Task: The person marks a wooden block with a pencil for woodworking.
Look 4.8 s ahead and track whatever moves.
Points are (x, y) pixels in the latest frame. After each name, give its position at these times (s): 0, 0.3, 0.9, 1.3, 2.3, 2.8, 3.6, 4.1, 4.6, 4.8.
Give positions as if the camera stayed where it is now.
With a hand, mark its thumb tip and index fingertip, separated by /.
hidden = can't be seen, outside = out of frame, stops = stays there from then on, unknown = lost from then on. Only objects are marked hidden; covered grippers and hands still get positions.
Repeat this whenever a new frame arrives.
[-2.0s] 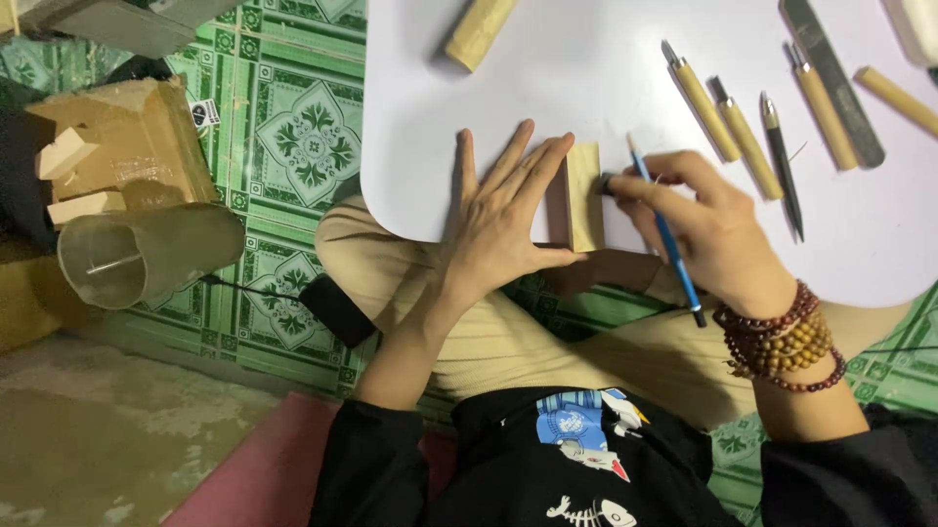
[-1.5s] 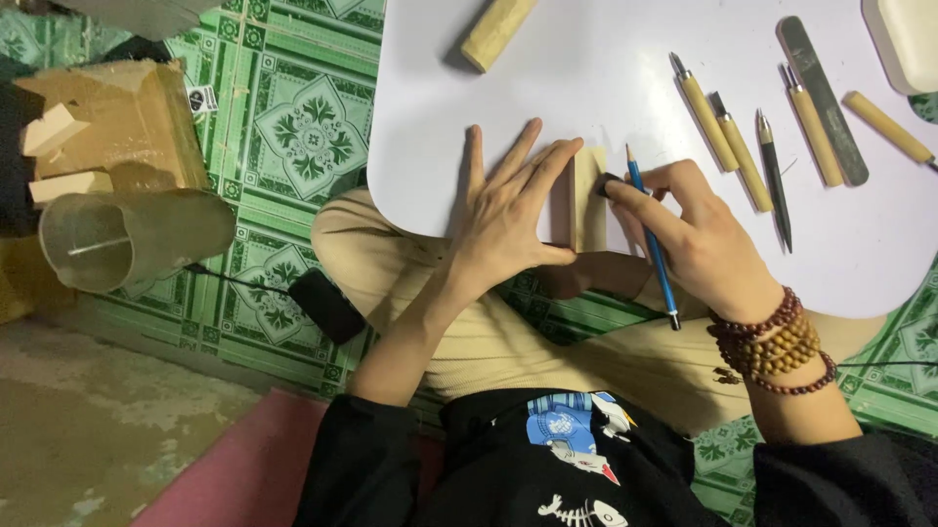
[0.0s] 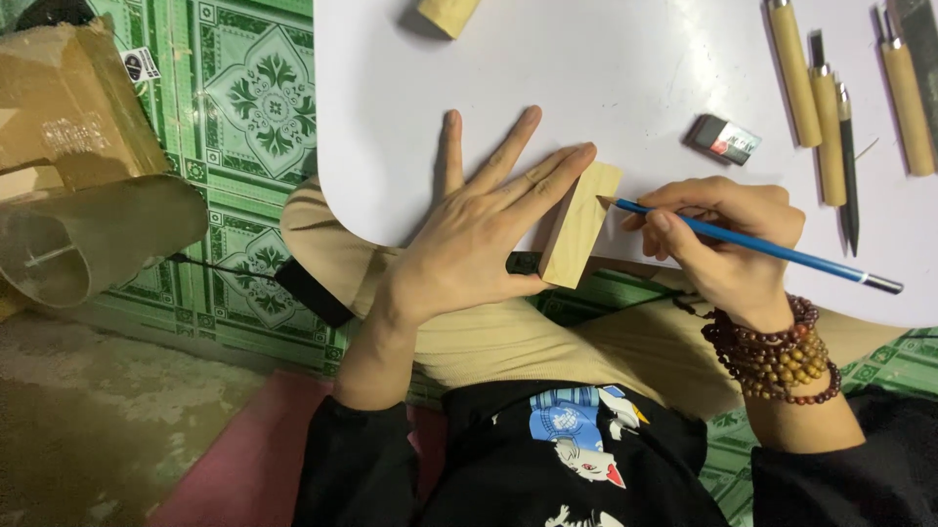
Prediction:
pale rectangular wooden block: (579, 224) (582, 225) (582, 225) (583, 226) (599, 215) (584, 202) (580, 202) (580, 199) (590, 194) (593, 195)
blue pencil: (750, 243) (757, 243) (747, 252) (748, 251) (783, 242) (777, 249) (759, 257) (758, 265) (741, 285) (729, 285)
left hand: (563, 290)/(585, 148) (553, 285)/(587, 152) (558, 289)/(587, 153) (560, 289)/(587, 154) (593, 279)/(591, 151) (560, 260)/(581, 176) (575, 235)/(546, 190) (562, 248)/(529, 205) (559, 232)/(537, 198) (565, 237)/(535, 193)
right hand: (648, 210)/(647, 200) (649, 211)/(646, 209) (645, 213)/(645, 200) (642, 217)/(643, 204) (732, 189)/(689, 178) (719, 203)/(686, 191) (683, 218)/(674, 202) (685, 223)/(669, 203) (661, 238)/(644, 231) (655, 246)/(647, 226)

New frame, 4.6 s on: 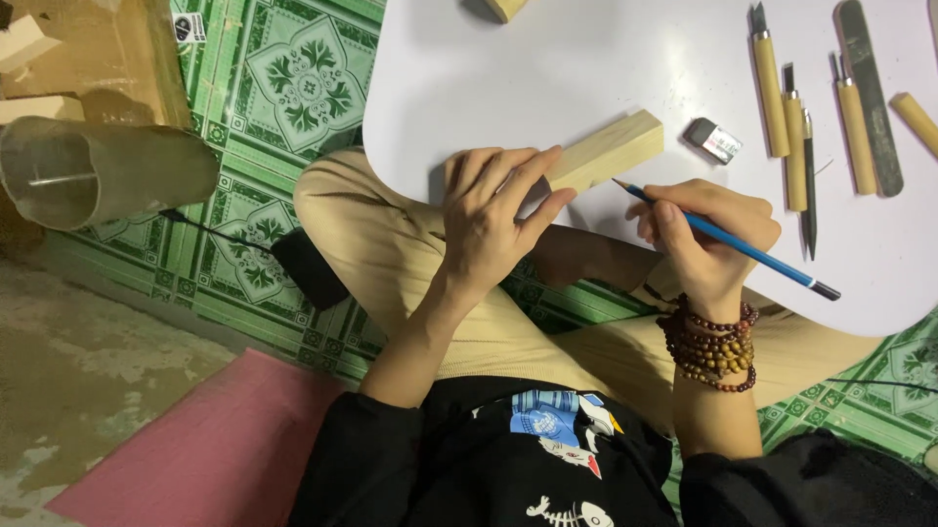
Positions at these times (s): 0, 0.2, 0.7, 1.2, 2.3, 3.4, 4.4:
blue pencil: (727, 239) (717, 240) (716, 241) (718, 241) (682, 241) stops
right hand: (662, 194)/(647, 193) (656, 201)/(648, 191) (650, 203)/(644, 201) (661, 200)/(646, 195) (638, 208)/(628, 199) (644, 203)/(630, 193) (636, 210)/(628, 201)

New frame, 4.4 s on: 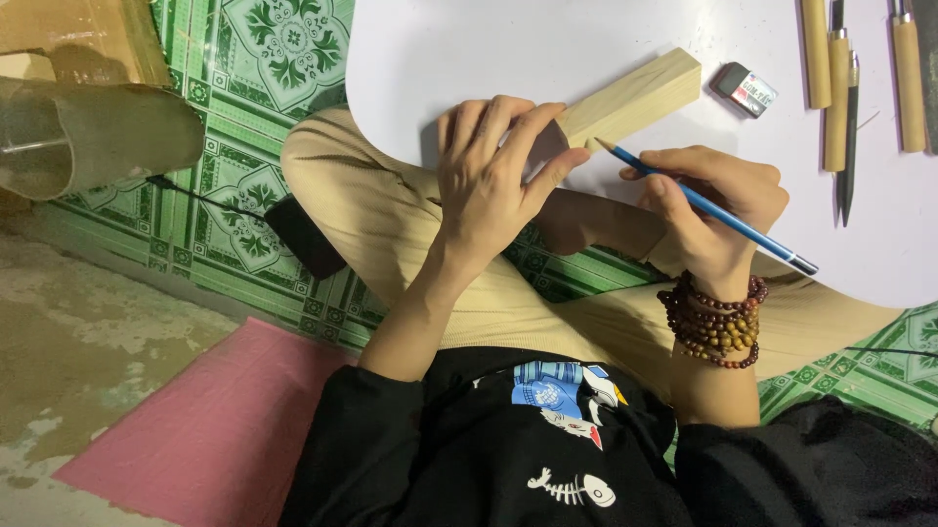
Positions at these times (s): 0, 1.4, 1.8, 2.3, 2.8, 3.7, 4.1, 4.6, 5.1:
blue pencil: (706, 205) (709, 182) (708, 186) (707, 185) (708, 188) (714, 185) (722, 186) (751, 142) (670, 180)
black eraser in a printed sleeve: (746, 91) (746, 91) (746, 91) (746, 91) (746, 91) (746, 91) (746, 91) (734, 82) (640, 138)
right hand: (654, 168)/(644, 158) (646, 142)/(636, 140) (645, 151)/(634, 151) (644, 149)/(635, 147) (642, 150)/(631, 153) (655, 143)/(647, 141) (665, 139)/(654, 137) (733, 95)/(753, 75) (639, 148)/(652, 120)

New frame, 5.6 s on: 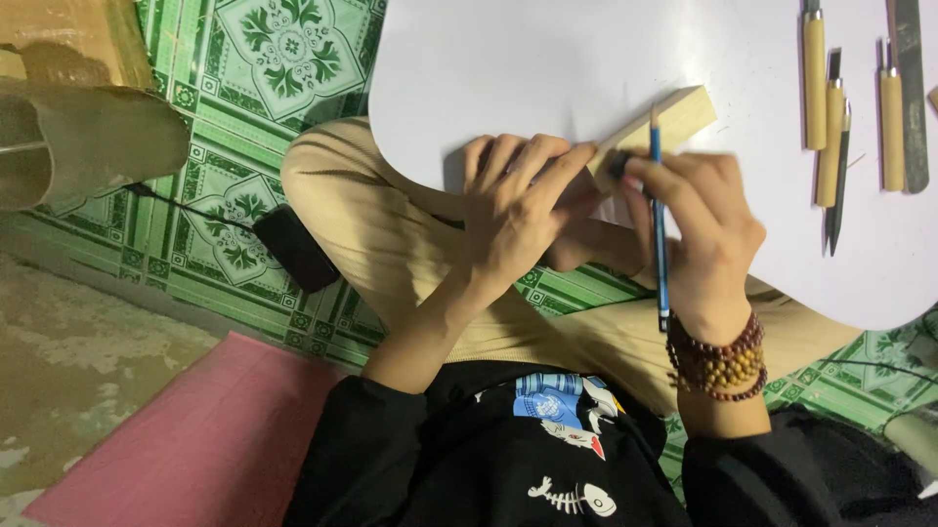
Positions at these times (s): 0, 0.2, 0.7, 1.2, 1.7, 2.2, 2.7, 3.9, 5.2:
blue pencil: (658, 220) (654, 205) (766, 199) (635, 227) (728, 222) (736, 214) (737, 214) (754, 209) (734, 214)
black eraser in a printed sleeve: (623, 165) (619, 154) (760, 143) (790, 146) stops
left hand: (606, 176)/(590, 144) (603, 177)/(589, 141) (610, 188)/(593, 142) (574, 174)/(595, 141) (604, 189)/(587, 137) (607, 173)/(597, 131) (605, 180)/(594, 135) (615, 183)/(600, 136) (596, 172)/(596, 131)
right hand: (628, 174)/(635, 161) (622, 171)/(630, 156) (744, 134)/(771, 127) (615, 189)/(629, 156) (696, 194)/(691, 184) (679, 179)/(666, 180) (676, 180)/(660, 186) (702, 171)/(679, 170) (670, 181)/(661, 181)

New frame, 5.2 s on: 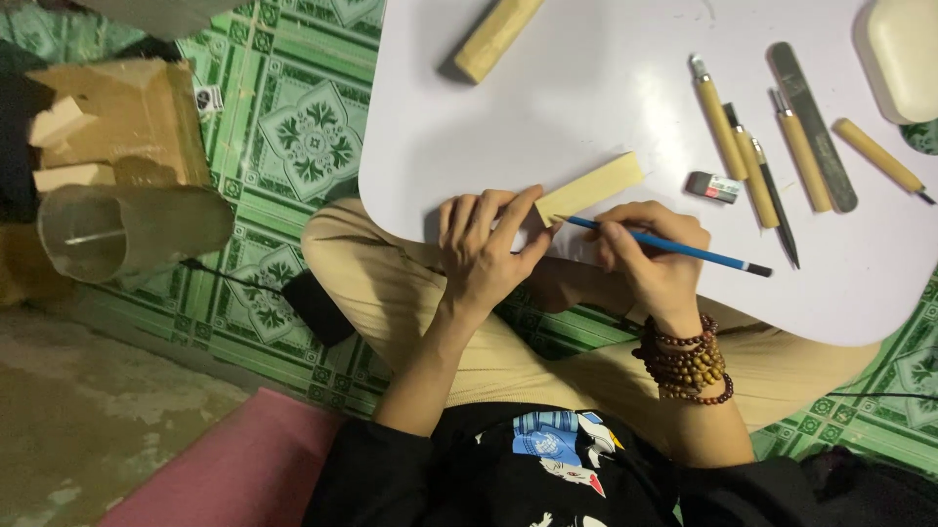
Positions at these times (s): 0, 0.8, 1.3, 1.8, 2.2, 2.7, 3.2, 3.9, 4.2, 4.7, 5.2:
left hand: (548, 220)/(539, 188) (536, 215)/(532, 196) (512, 213)/(531, 220) (537, 215)/(531, 192) (533, 209)/(534, 192) (534, 209)/(535, 192) (528, 210)/(534, 192) (539, 207)/(535, 191) (532, 209)/(535, 192) (552, 222)/(537, 193) (551, 220)/(537, 189)

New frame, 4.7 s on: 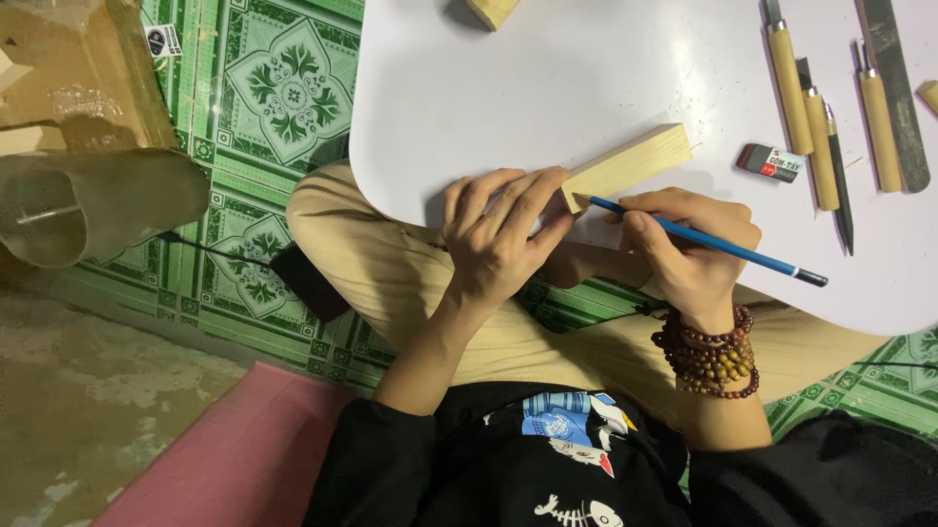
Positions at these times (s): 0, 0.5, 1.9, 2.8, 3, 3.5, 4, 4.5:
blue pencil: (702, 239) (708, 233) (709, 236) (703, 244) (710, 240) (722, 235) stops
right hand: (626, 207)/(623, 206) (634, 197)/(630, 195) (644, 195)/(637, 195) (632, 202)/(631, 197) (645, 195)/(638, 191) (656, 190)/(652, 187) (650, 189)/(647, 188) (653, 186)/(648, 181)

